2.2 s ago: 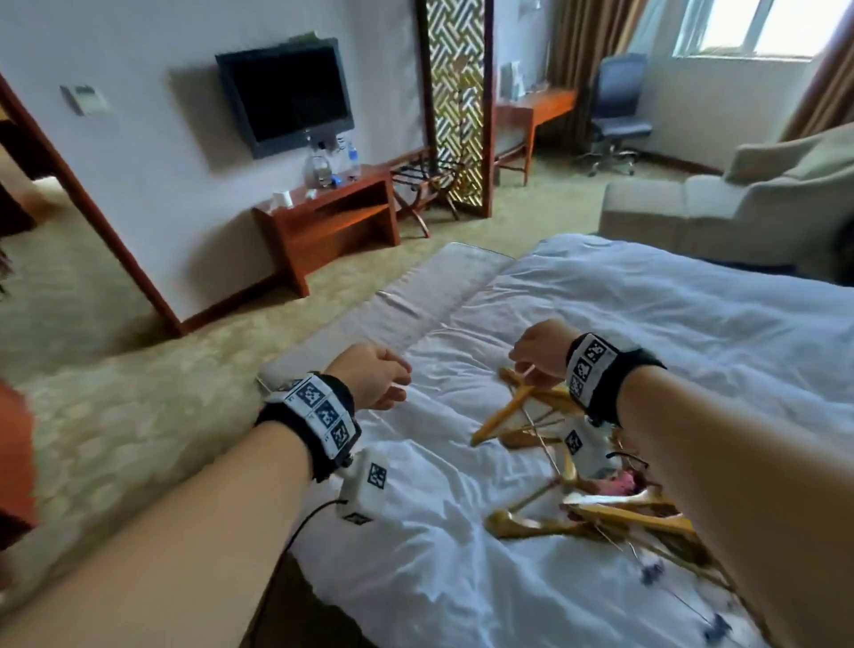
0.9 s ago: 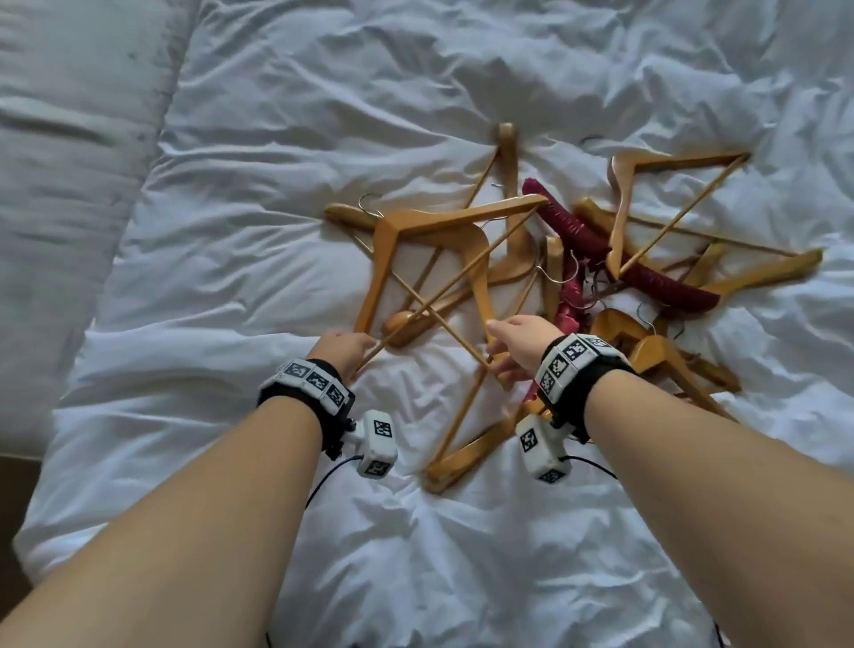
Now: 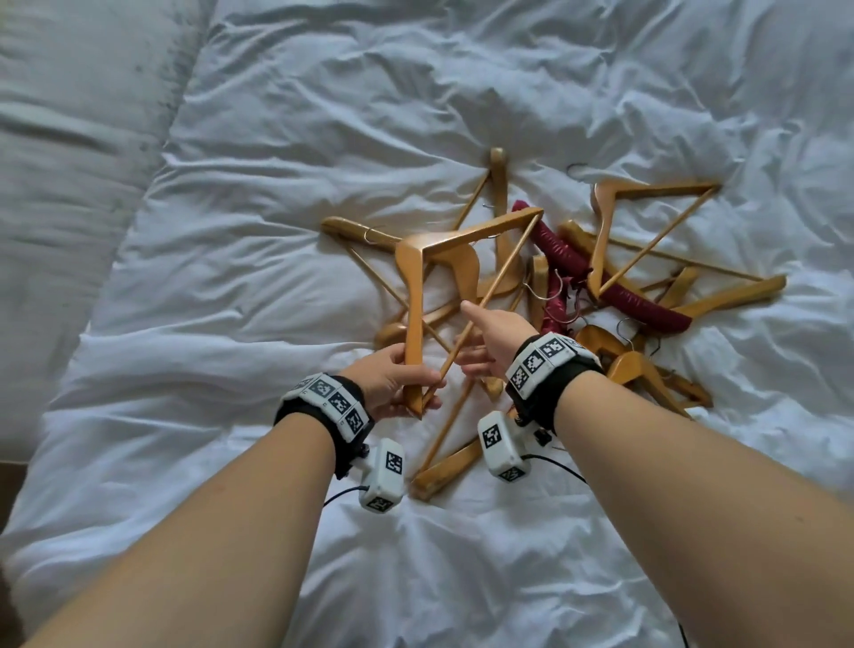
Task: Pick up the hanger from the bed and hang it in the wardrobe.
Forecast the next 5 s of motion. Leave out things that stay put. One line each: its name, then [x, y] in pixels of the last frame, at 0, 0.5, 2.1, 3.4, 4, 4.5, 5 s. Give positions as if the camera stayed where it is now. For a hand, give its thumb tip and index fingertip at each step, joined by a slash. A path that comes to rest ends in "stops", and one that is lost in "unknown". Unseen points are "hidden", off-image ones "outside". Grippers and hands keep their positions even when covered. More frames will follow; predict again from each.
wooden hanger with crossbar: [444, 274] [499, 289] hidden hidden hidden hidden hidden
left hand: [445, 381]/[432, 364] [437, 430]/[441, 382] unknown
right hand: [458, 301]/[460, 328] [535, 295]/[535, 325] unknown

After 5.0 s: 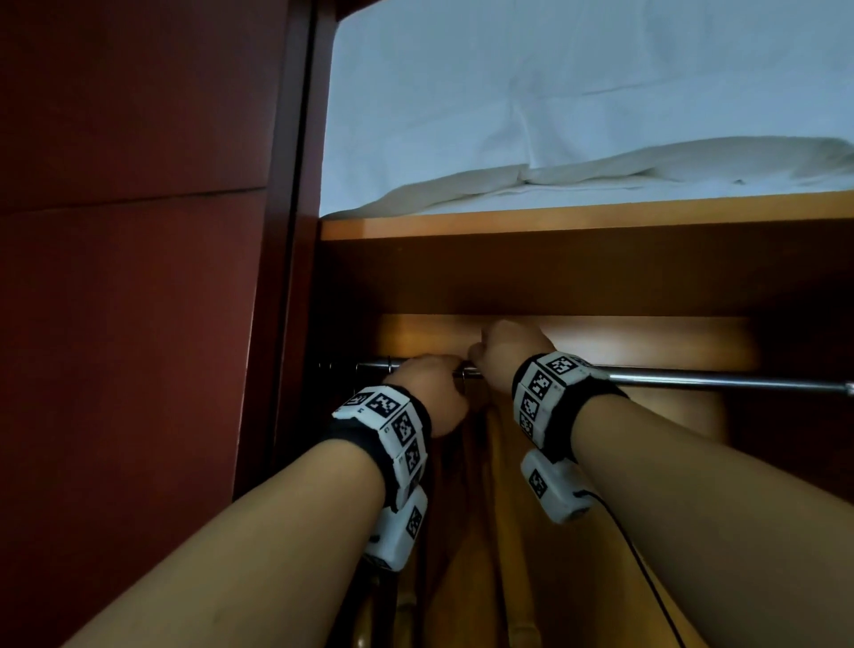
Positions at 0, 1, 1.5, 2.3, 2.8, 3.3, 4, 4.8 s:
wooden hanger with crossbar: [504, 521] [487, 532] [491, 546] stops
left hand: [458, 392]/[465, 371] [473, 395]/[471, 388] [551, 426]/[550, 407] unknown
right hand: [475, 349]/[488, 365] [497, 362]/[507, 358] [588, 408]/[599, 410] unknown

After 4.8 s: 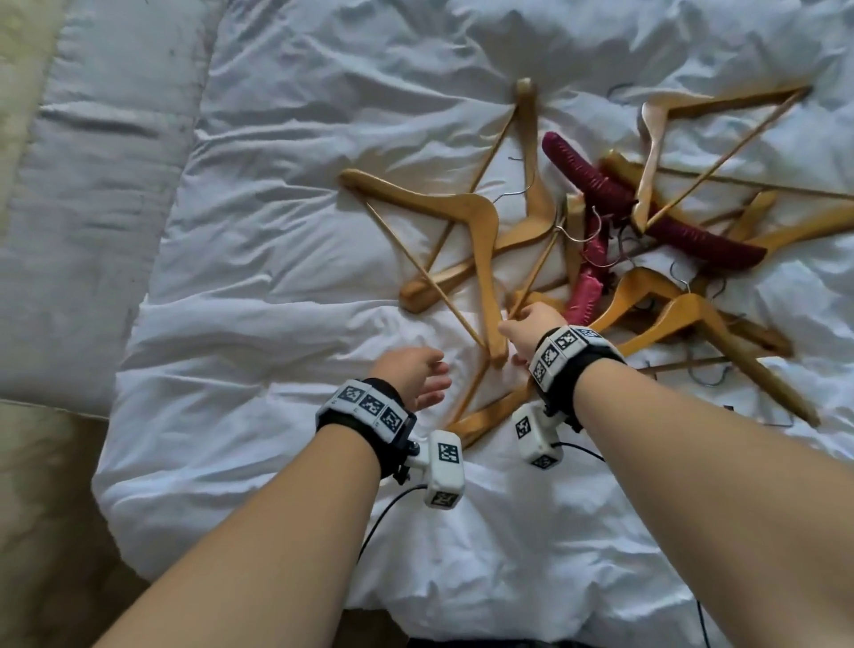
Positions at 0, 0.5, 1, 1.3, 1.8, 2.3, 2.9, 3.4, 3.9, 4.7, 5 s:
wooden hanger with crossbar: [454, 238] [450, 241] [415, 259] [423, 252] [428, 264] [428, 264] [428, 264] hidden hidden hidden hidden
wooden hanger with metal clips: [694, 331] [694, 331] [694, 331] [694, 331] [714, 357] [538, 418] outside hidden hidden hidden hidden
wooden hanger with crossbar: [646, 297] [646, 297] [646, 297] [646, 297] [673, 315] [697, 337] hidden hidden hidden hidden hidden
left hand: [440, 354]/[444, 359] [421, 375]/[426, 380] [391, 355]/[395, 359] [454, 344]/[456, 345] [592, 398]/[579, 391] [523, 453]/[511, 437] outside unknown
right hand: [497, 326]/[504, 339] [479, 351]/[490, 345] [458, 358]/[465, 365] [533, 327]/[522, 330] [635, 404]/[609, 379] [521, 430]/[507, 411] [192, 644]/[219, 567] unknown

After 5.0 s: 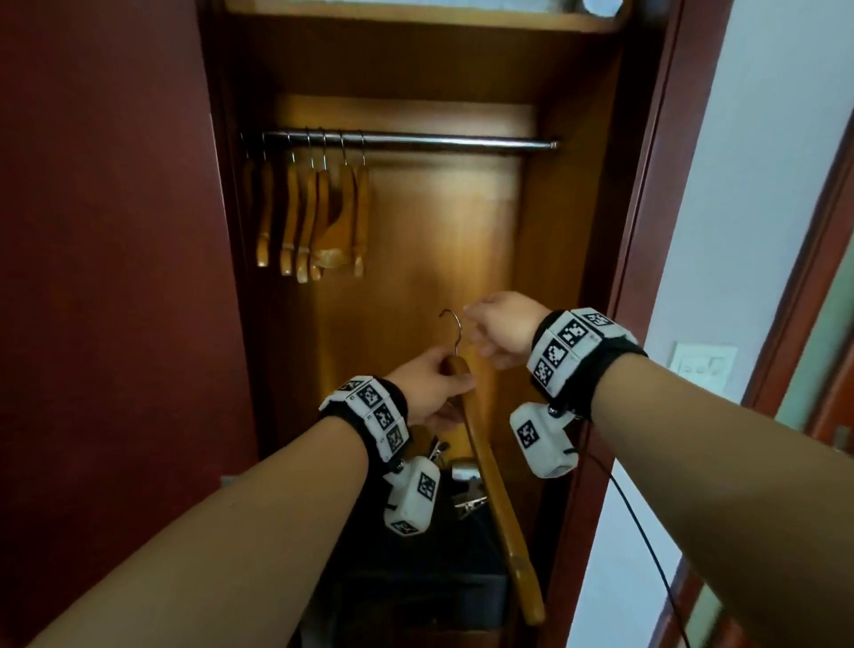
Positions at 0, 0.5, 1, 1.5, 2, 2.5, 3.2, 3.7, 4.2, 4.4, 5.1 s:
wooden hanger with metal clips: [480, 454] [439, 266] [401, 209] [391, 214] [381, 236] [370, 233] [370, 233] hidden hidden hidden hidden
left hand: [479, 376]/[466, 358] [431, 200]/[429, 207] [395, 156]/[397, 168] [385, 151]/[380, 174] [370, 164]/[368, 187] [369, 158]/[374, 176] [460, 161]/[468, 177] [841, 264]/[844, 283] unknown
right hand: [464, 304]/[465, 314] [420, 236]/[421, 248] [390, 178]/[389, 198] [384, 188]/[382, 201] [373, 205]/[372, 214] [391, 204]/[398, 210] [479, 181]/[479, 191] outside unknown

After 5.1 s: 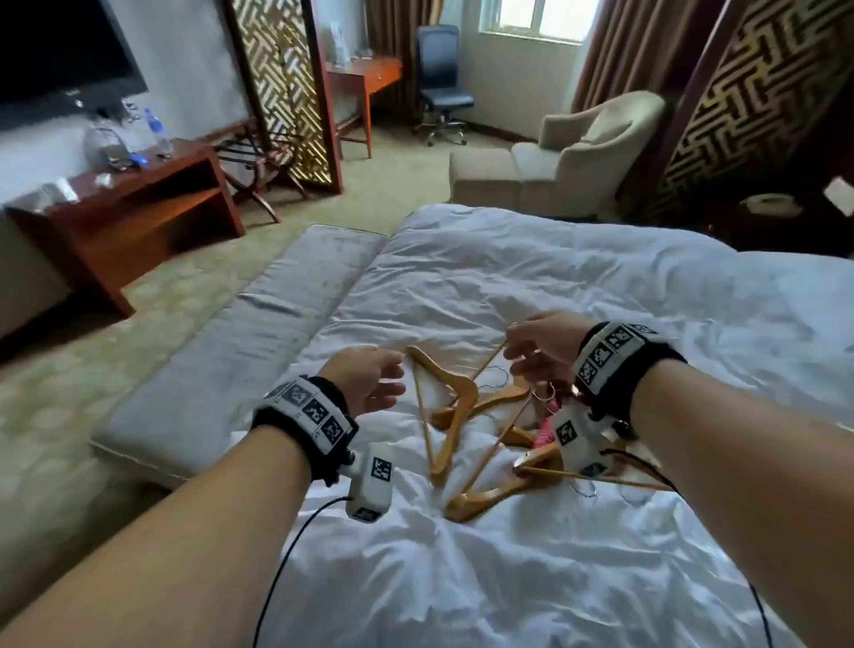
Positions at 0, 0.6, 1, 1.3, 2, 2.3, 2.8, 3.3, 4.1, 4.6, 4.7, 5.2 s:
wooden hanger with crossbar: [554, 461] [554, 461] [554, 461] [577, 473] [550, 478] [489, 483] [308, 523] outside hidden hidden hidden hidden
left hand: [401, 357]/[405, 362] [530, 400]/[530, 403] [539, 443]/[530, 451] [550, 461]/[545, 468] [518, 443]/[512, 440] [424, 470]/[422, 459] [246, 566]/[245, 571] outside unknown
right hand: [509, 335]/[509, 340] [635, 420]/[634, 430] [613, 454]/[613, 461] [599, 468]/[598, 473] [579, 421]/[583, 446] [507, 402]/[520, 430] [268, 449]/[284, 460] outside unknown

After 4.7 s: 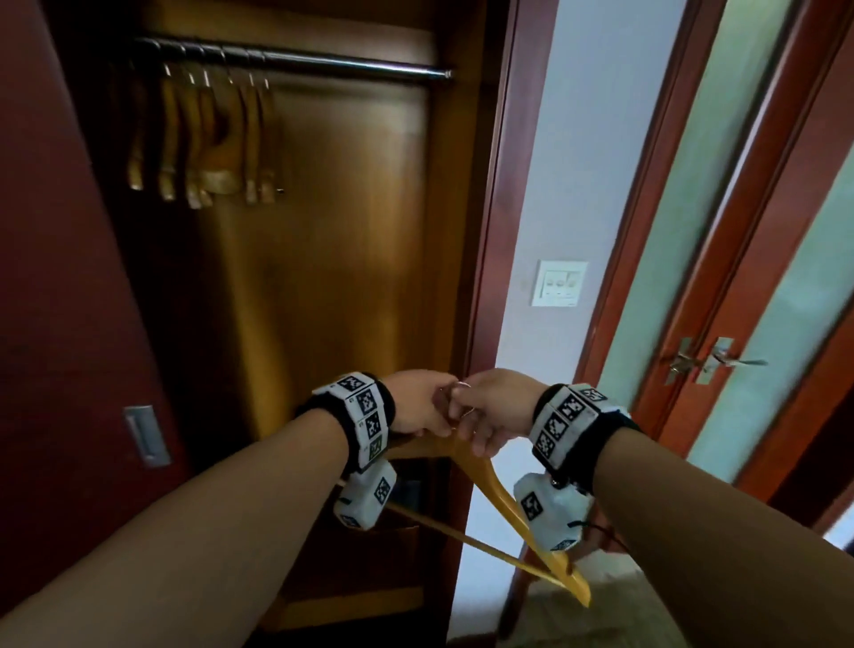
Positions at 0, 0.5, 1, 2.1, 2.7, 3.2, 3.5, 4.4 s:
wooden hanger with crossbar: [464, 488] [434, 478] [379, 385] [304, 185] [288, 151] [285, 148] [280, 154] [272, 155]
left hand: [450, 434]/[458, 415] [408, 417]/[420, 397] [328, 307]/[338, 303] [260, 49]/[268, 50] [275, 51]/[271, 8] [275, 51]/[278, 25] [271, 55]/[279, 32] [296, 94]/[313, 81]
right hand: [453, 390]/[455, 416] [419, 373]/[405, 382] [367, 285]/[365, 295] [312, 77]/[306, 86] [278, 39]/[280, 56] [274, 42]/[275, 51] [273, 51]/[275, 54] [320, 94]/[319, 86]

